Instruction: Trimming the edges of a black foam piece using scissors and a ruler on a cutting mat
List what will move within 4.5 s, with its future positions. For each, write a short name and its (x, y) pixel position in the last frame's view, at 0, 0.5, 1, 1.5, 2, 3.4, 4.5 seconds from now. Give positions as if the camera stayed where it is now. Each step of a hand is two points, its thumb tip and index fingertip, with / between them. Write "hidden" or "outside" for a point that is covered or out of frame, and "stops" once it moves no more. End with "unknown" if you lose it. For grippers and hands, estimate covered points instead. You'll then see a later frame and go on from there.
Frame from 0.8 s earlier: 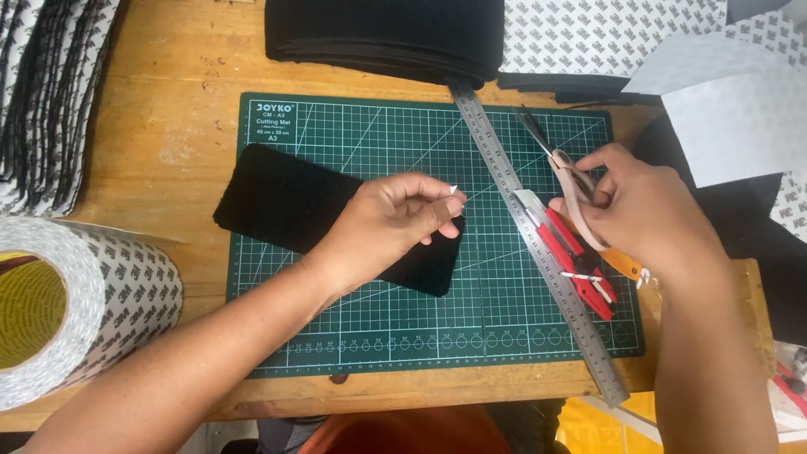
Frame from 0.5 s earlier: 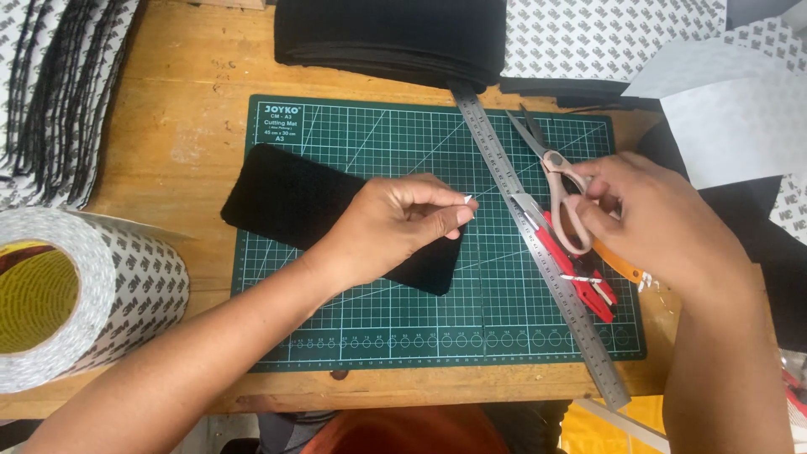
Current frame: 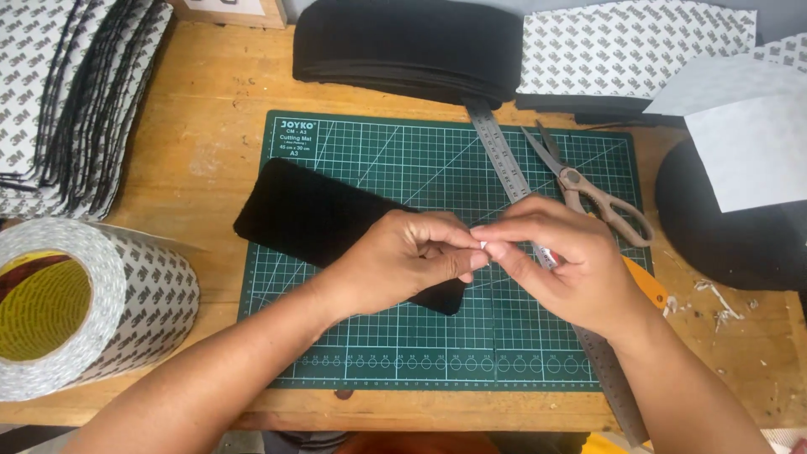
left hand: (481, 262)/(490, 261) (468, 240)/(483, 234) (472, 242)/(487, 238) (456, 221)/(466, 223) (458, 226)/(469, 221) (469, 242)/(480, 238) (470, 243)/(480, 237)
right hand: (490, 254)/(477, 233) (501, 251)/(493, 237) (510, 237)/(502, 223) (471, 258)/(466, 239) (490, 233)/(490, 233) (486, 232)/(485, 232) (482, 243)/(480, 237)

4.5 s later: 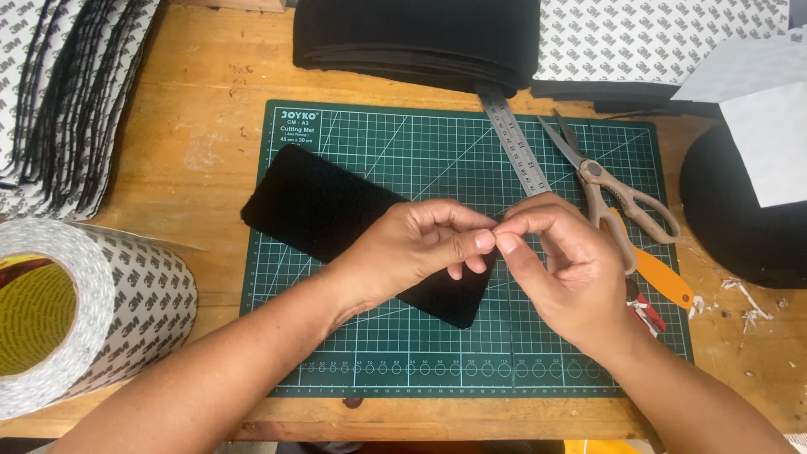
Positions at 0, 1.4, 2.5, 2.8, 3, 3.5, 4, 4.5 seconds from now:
tiny white adhesive tape scrap: (493, 232) (505, 220) hidden hidden hidden hidden hidden hidden
left hand: (490, 243)/(499, 236) (460, 200)/(510, 228) (464, 215)/(497, 204) (467, 220)/(494, 218) (473, 227)/(498, 228) (471, 223)/(490, 222) (438, 229)/(438, 247) (485, 251)/(487, 255)
right hand: (503, 243)/(500, 236) (509, 227)/(518, 215) (630, 211)/(658, 211) (769, 256)/(769, 257) (793, 299)/(769, 283) (784, 308)/(780, 282) (772, 307)/(775, 283) (757, 309)/(774, 290)

